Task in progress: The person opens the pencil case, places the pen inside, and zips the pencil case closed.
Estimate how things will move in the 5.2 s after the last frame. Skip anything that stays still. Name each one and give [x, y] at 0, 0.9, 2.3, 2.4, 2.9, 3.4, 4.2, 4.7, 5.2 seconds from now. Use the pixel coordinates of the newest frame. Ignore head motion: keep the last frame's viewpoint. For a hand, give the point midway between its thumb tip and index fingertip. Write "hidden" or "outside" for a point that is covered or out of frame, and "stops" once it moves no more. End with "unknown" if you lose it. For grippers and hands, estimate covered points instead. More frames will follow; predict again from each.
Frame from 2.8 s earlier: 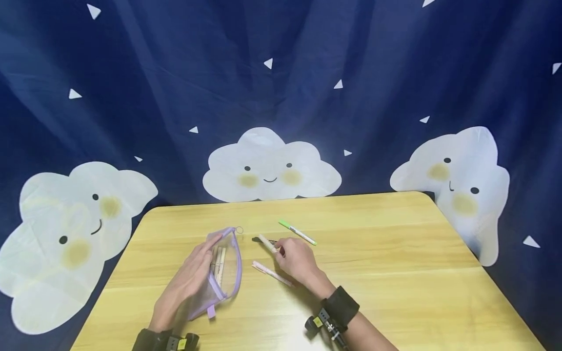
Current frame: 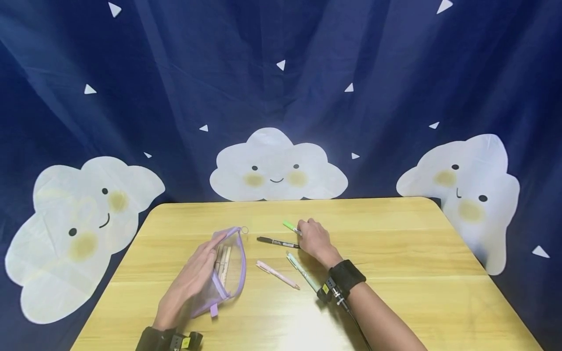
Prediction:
white pen with bright green cap: [299, 232] [302, 232] [256, 261] [248, 261] [226, 268] hidden hidden hidden hidden
right hand: [300, 237] [300, 233] [254, 262] [248, 263] [226, 262] [235, 258] [269, 269] [273, 275] [275, 265]

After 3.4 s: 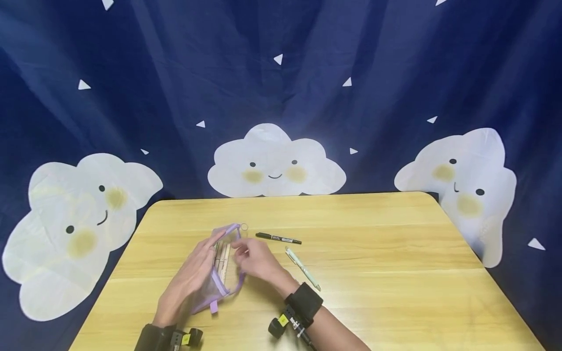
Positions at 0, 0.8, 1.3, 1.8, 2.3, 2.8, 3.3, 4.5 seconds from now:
pink pen: [276, 269] [273, 268] [273, 269] [275, 260] [264, 260] [239, 257] [226, 265] [226, 265]
right hand: [234, 254] [268, 265] [272, 271] [274, 261] [261, 260] [237, 256] [226, 257] [287, 252]

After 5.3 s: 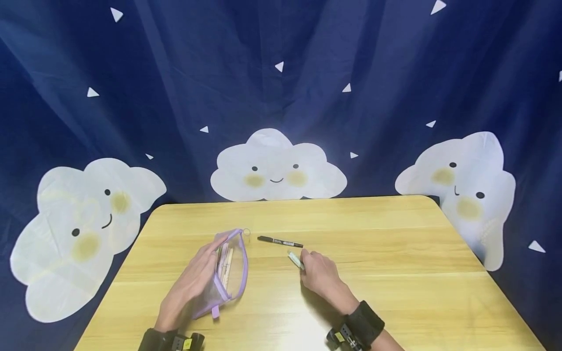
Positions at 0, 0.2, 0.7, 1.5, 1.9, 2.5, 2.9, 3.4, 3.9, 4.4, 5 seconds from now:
mint green pen: [305, 270] [308, 268] [305, 264] [265, 264] [250, 259] [235, 267] stops
black marker: [280, 242] [280, 242] [280, 242] [280, 242] [280, 242] [280, 242] [280, 242] [280, 242] [279, 243] [283, 246] [290, 253]
right hand: [304, 271] [308, 272] [303, 267] [261, 263] [247, 258] [236, 259] [236, 261] [267, 239] [277, 247] [285, 249] [287, 255]

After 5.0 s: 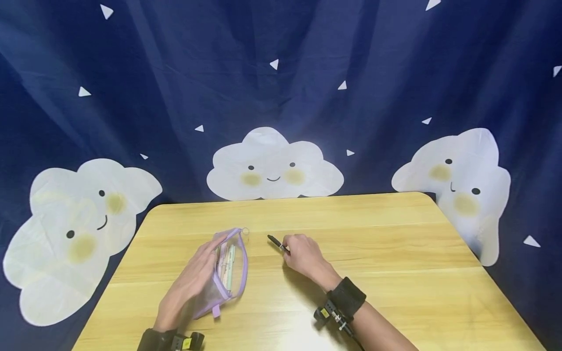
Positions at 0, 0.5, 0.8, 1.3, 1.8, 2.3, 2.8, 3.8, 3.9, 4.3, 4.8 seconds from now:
black marker: [287, 252] [254, 259] [240, 261] [229, 268] [226, 262] [231, 255] hidden hidden hidden hidden hidden
left hand: [218, 244] [219, 244] [218, 244] [220, 245] [223, 245] [232, 249] [232, 233] [244, 231] stops
right hand: [285, 254] [253, 263] [240, 261] [229, 258] [232, 259] [253, 235] [248, 231] [249, 232] [249, 233] [249, 237] [246, 275]

